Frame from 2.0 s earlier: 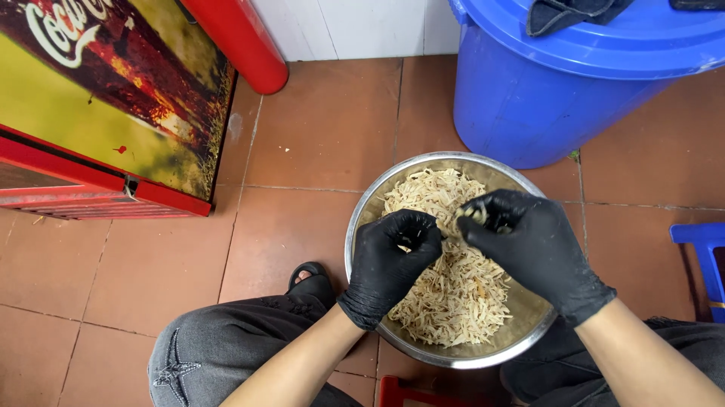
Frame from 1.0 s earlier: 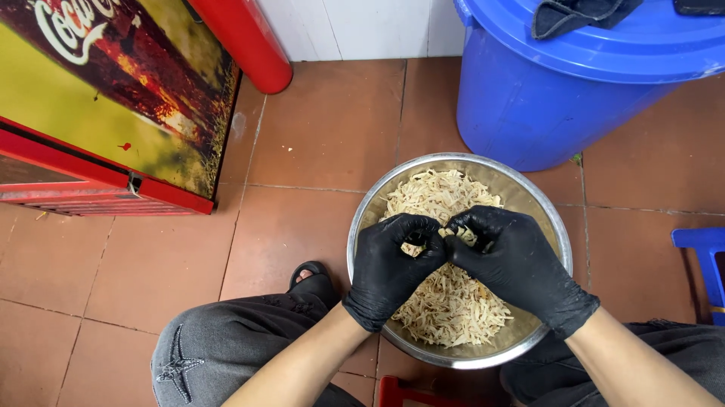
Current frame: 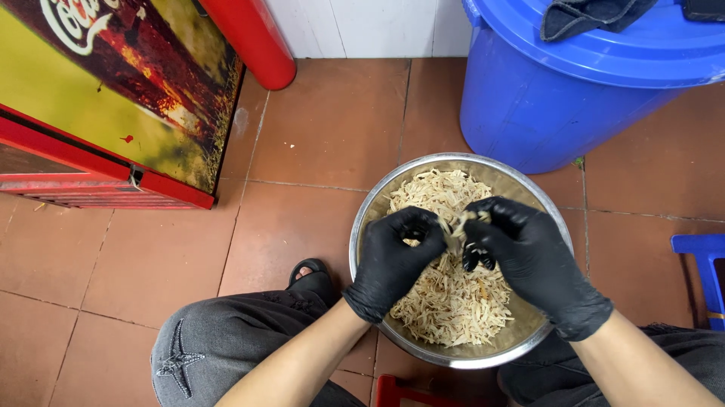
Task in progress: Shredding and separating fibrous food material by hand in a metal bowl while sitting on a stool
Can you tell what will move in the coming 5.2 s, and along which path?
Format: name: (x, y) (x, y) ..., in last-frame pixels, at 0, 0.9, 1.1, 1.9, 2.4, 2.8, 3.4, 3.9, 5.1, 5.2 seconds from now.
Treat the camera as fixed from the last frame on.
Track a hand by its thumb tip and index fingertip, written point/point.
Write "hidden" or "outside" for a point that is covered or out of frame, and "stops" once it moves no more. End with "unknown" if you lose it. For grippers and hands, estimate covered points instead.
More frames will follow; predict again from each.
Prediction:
piece of shredded chicken: (458, 225) (450, 218) (449, 224) (460, 230) (448, 220) (440, 228) (451, 231) (452, 227) (451, 223) (449, 229)
right hand: (461, 227)/(458, 228) (452, 224)/(455, 226) (451, 229)/(462, 227) (450, 230)/(462, 224) (451, 229)/(456, 227) (445, 241)/(448, 233) (447, 238)/(448, 236) (449, 236)/(453, 224) (451, 226)/(463, 226) (443, 239)/(456, 232)

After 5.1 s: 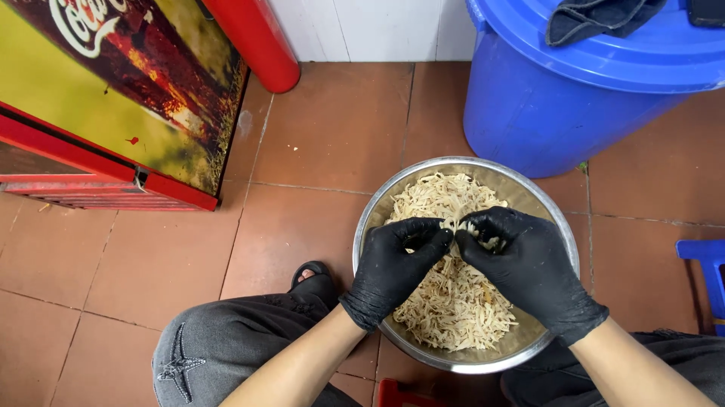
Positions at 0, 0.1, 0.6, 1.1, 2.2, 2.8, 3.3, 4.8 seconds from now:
left hand: (448, 235)/(443, 230) (447, 242)/(437, 237) (444, 240)/(433, 238) (451, 232)/(446, 226) (448, 237)/(441, 230) (451, 241)/(447, 231) (442, 229)/(439, 223) (431, 240)/(427, 233)
right hand: (456, 229)/(468, 229) (447, 242)/(460, 236) (448, 246)/(459, 238) (452, 233)/(464, 223) (466, 232)/(475, 223) (455, 245)/(455, 237) (461, 235)/(467, 229) (449, 256)/(456, 249)

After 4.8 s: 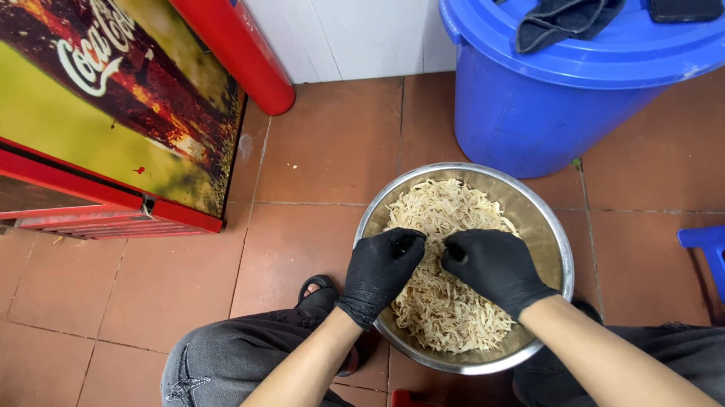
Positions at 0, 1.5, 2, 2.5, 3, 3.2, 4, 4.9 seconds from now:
piece of shredded chicken: hidden (440, 236) (447, 251) (448, 244) (453, 243) (456, 243) hidden hidden
left hand: (424, 244)/(421, 238) (442, 237)/(434, 242) (451, 255)/(449, 256) (451, 250)/(448, 247) (451, 244)/(448, 248) (451, 247)/(449, 247) (431, 250)/(421, 255) (452, 266)/(444, 250)
right hand: (444, 259)/(451, 252) (443, 245)/(453, 236) (453, 252)/(462, 242) (448, 248)/(455, 236) (450, 261)/(458, 246) (451, 253)/(459, 241) (467, 285)/(477, 284) (461, 265)/(453, 251)

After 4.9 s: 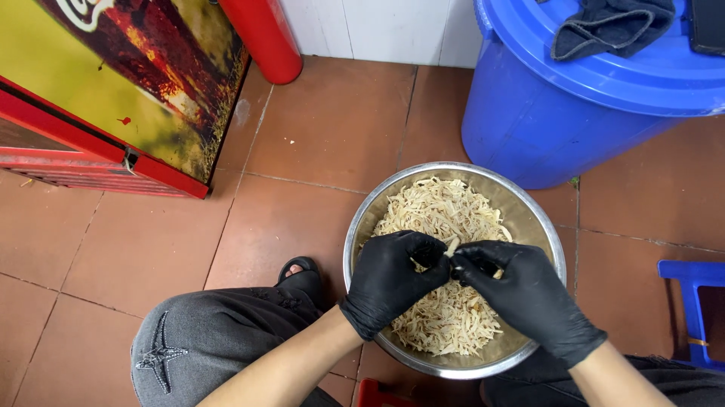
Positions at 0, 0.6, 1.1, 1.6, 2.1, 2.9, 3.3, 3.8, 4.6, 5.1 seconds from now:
piece of shredded chicken: hidden hidden hidden (416, 279) (413, 248) (439, 240) (450, 239) (453, 240) (450, 240) (430, 233)
left hand: (451, 270)/(445, 252) (454, 261)/(448, 255) (420, 250)/(435, 232) (418, 293)/(416, 266) (416, 257)/(419, 247) (452, 246)/(446, 228) (457, 246)/(451, 236) (452, 244)/(442, 235) (458, 245)/(451, 230) (432, 243)/(437, 222)
right hand: (461, 269)/(453, 254) (450, 262)/(460, 249) (485, 255)/(496, 252) (460, 299)/(473, 271) (485, 249)/(498, 263) (455, 248)/(452, 240) (459, 248)/(460, 243) (464, 246)/(465, 241) (460, 242)/(459, 250) (500, 249)/(509, 244)

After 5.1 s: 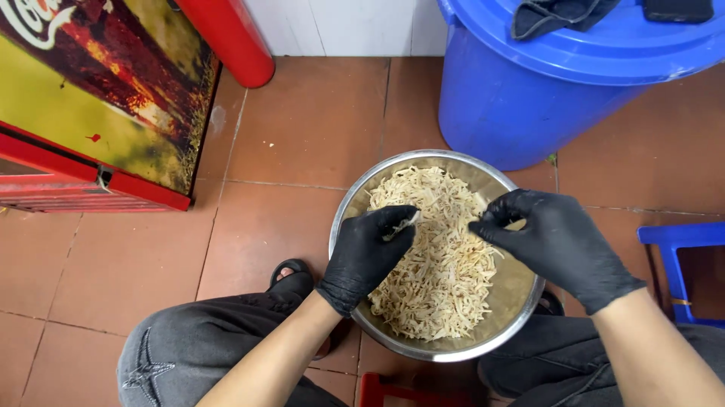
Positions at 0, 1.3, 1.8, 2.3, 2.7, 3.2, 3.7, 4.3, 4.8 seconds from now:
piece of shredded chicken: hidden (444, 232) (428, 235) (439, 229) hidden hidden hidden hidden hidden
piece of shredded chicken: hidden hidden hidden hidden hidden (410, 223) (419, 230) (428, 240) (431, 231)
left hand: (410, 231)/(414, 210) (405, 229)/(408, 215) (421, 242)/(421, 237) (433, 236)/(431, 233) (403, 235)/(393, 234) (399, 224)/(398, 214) (419, 242)/(411, 236) (430, 258)/(414, 251) (426, 242)/(416, 241)
right hand: (475, 231)/(485, 225) (451, 240)/(454, 235) (439, 253)/(432, 241) (439, 243)/(445, 224) (457, 236)/(465, 232) (421, 227)/(416, 222) (419, 245)/(426, 237) (427, 253)/(439, 241) (431, 246)/(440, 232)

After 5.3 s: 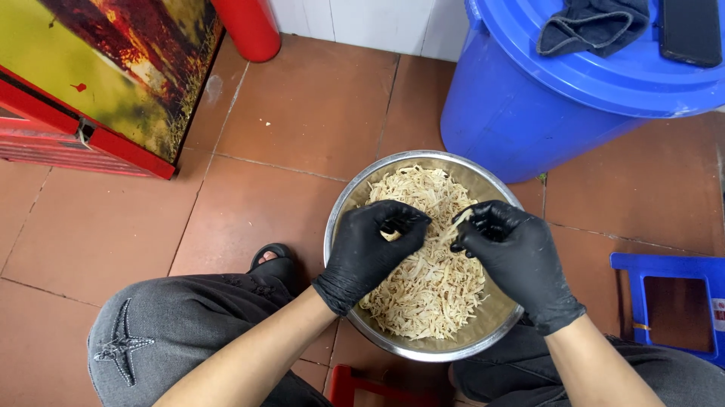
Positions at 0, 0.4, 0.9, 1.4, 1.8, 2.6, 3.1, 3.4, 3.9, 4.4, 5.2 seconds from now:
piece of shredded chicken: (462, 218) (445, 228) (444, 233) hidden hidden hidden hidden hidden hidden hidden hidden
piece of shredded chicken: hidden hidden hidden hidden (417, 267) (430, 238) (445, 229) (439, 226) (411, 223) hidden hidden
piece of shredded chicken: hidden hidden hidden hidden hidden hidden hidden hidden hidden (438, 274) (441, 235)
left hand: (427, 228)/(421, 221) (437, 239)/(430, 232) (439, 249)/(433, 240) (416, 228)/(404, 216) (405, 267)/(405, 252) (425, 245)/(421, 242) (437, 236)/(428, 236) (425, 233)/(415, 224) (409, 234)/(399, 225) (396, 234)/(390, 231) (421, 238)/(413, 228)
right hand: (451, 231)/(461, 225) (442, 240)/(448, 236) (433, 247)/(451, 234) (456, 236)/(462, 243) (417, 287)/(423, 266) (427, 261)/(429, 250) (433, 245)/(450, 240) (446, 241)/(460, 229) (457, 266)/(471, 263) (441, 283)/(443, 266) (464, 236)/(461, 227)

